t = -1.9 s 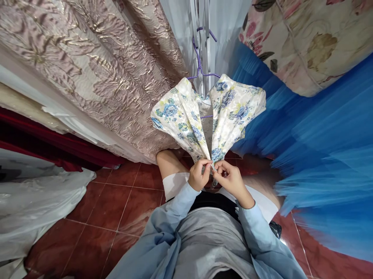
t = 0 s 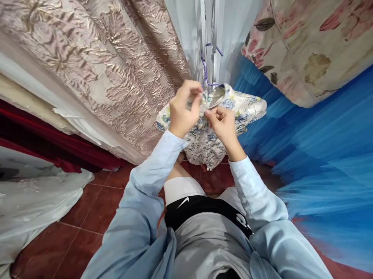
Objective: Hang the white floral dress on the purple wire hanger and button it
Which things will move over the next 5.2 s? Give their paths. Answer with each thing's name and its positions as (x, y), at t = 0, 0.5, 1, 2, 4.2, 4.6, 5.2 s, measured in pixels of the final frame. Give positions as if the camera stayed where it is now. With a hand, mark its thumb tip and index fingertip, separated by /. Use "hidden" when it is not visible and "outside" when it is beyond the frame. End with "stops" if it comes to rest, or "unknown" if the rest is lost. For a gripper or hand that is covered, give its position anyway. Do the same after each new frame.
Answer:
white floral dress: (209, 128) (209, 134) (215, 166) (200, 134) (195, 143) (195, 144) (208, 140)
purple wire hanger: (207, 84) (207, 84) (207, 84) (207, 84) hidden (218, 82) (218, 82)
left hand: (199, 93)/(199, 90) (153, 108)/(156, 121) (218, 150)/(219, 142) (150, 117)/(152, 117) unknown
right hand: (202, 111)/(209, 122) (199, 150)/(203, 156) (213, 153)/(214, 157) (229, 104)/(236, 111) (214, 167)/(212, 168) (206, 156)/(211, 159) (217, 156)/(222, 165)

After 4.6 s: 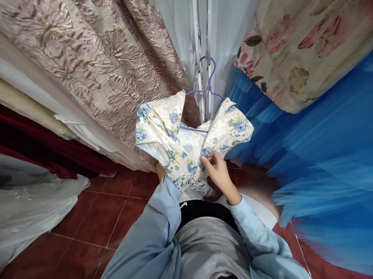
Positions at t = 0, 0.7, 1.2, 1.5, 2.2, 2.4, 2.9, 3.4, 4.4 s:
white floral dress: (192, 147) (205, 144) (216, 140) (216, 138) (218, 136) (218, 132) (218, 131) (213, 134) (214, 139)
right hand: (202, 159)/(208, 162) (214, 159)/(218, 168) (216, 160)/(220, 168) (218, 162)/(219, 165) (214, 175)/(218, 178) (216, 176)/(220, 179) (218, 151)/(216, 153) (210, 121)/(211, 129) (205, 155)/(205, 160)

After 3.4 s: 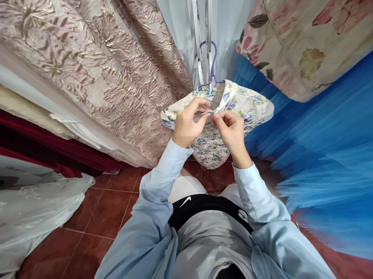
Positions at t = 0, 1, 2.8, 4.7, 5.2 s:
white floral dress: (216, 128) (216, 133) (213, 140) (180, 137) (196, 143)
purple wire hanger: (213, 82) (213, 82) (213, 82) hidden (201, 83)
left hand: (209, 114)/(210, 110) (165, 118)/(166, 123) (171, 134)/(171, 133) unknown
right hand: (213, 113)/(213, 123) (207, 150)/(208, 155) (242, 108)/(245, 121) (171, 148)/(160, 129) (218, 156)/(226, 151)

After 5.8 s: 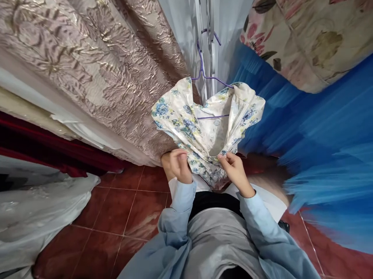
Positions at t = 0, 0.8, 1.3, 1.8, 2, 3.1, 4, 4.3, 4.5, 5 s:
white floral dress: (204, 139) (217, 127) (216, 127) (213, 126) (211, 126) (212, 124) (209, 128) (207, 126) (205, 120) (213, 137)
left hand: (185, 154)/(187, 152) (217, 158)/(218, 159) (218, 160)/(219, 165) (224, 160)/(224, 166) (219, 146)/(218, 154) (211, 106)/(206, 107) (209, 97)/(207, 95) (200, 85)/(197, 85) (146, 73)/(138, 77) (178, 131)/(176, 137)
right hand: (218, 156)/(226, 165) (224, 160)/(231, 168) (224, 160)/(223, 159) (220, 162)/(221, 164) (219, 162)/(219, 164) (209, 96)/(206, 109) (207, 93)/(211, 106) (203, 107)/(208, 115) (206, 130)/(210, 137) (206, 149)/(210, 153)

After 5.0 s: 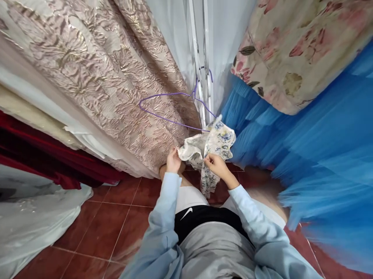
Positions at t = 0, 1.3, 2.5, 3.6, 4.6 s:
white floral dress: (210, 149) (232, 181) (218, 154) (196, 142) (193, 137)
left hand: (178, 143)/(176, 149) (216, 183)/(211, 182) (203, 172)/(202, 176) (157, 123)/(159, 121) (148, 103)/(152, 106)
right hand: (204, 160)/(207, 164) (252, 171)/(257, 173) (230, 114)/(232, 117) (219, 119)/(228, 130) (222, 107)/(225, 114)

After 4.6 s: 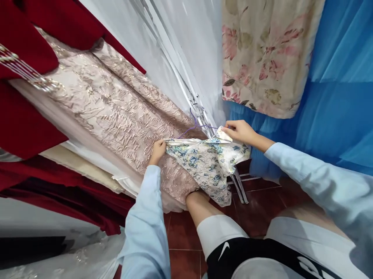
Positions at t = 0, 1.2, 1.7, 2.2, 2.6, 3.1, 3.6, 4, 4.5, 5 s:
white floral dress: (207, 161) (184, 183) (206, 173) (220, 166) (222, 164) (227, 159) (227, 157) (228, 157) (228, 157) (225, 162)
purple wire hanger: (199, 126) hidden hidden (211, 125) stops
right hand: (223, 130)/(228, 134) (219, 232)/(202, 211) (231, 219)/(224, 217) (223, 175)/(227, 178) (228, 173)/(232, 179) (233, 186)/(240, 191) (238, 187)/(242, 187) (240, 183)/(240, 183) (241, 185)/(244, 188) (233, 160)/(233, 163)

